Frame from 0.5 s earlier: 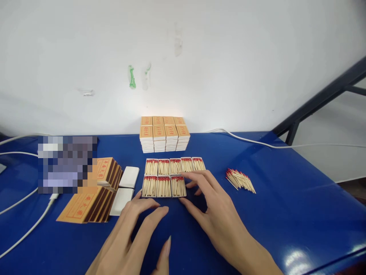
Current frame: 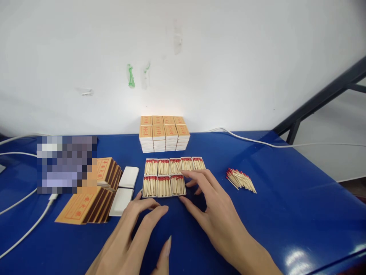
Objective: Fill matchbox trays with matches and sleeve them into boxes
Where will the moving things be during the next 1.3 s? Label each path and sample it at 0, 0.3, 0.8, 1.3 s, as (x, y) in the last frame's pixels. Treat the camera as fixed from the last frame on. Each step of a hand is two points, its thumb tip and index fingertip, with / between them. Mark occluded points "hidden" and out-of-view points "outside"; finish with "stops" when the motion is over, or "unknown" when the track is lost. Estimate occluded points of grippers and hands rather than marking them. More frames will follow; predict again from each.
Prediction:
right hand: (186, 195)/(180, 175) (186, 195)/(180, 174) (187, 194)/(180, 173) (195, 197)/(190, 176)

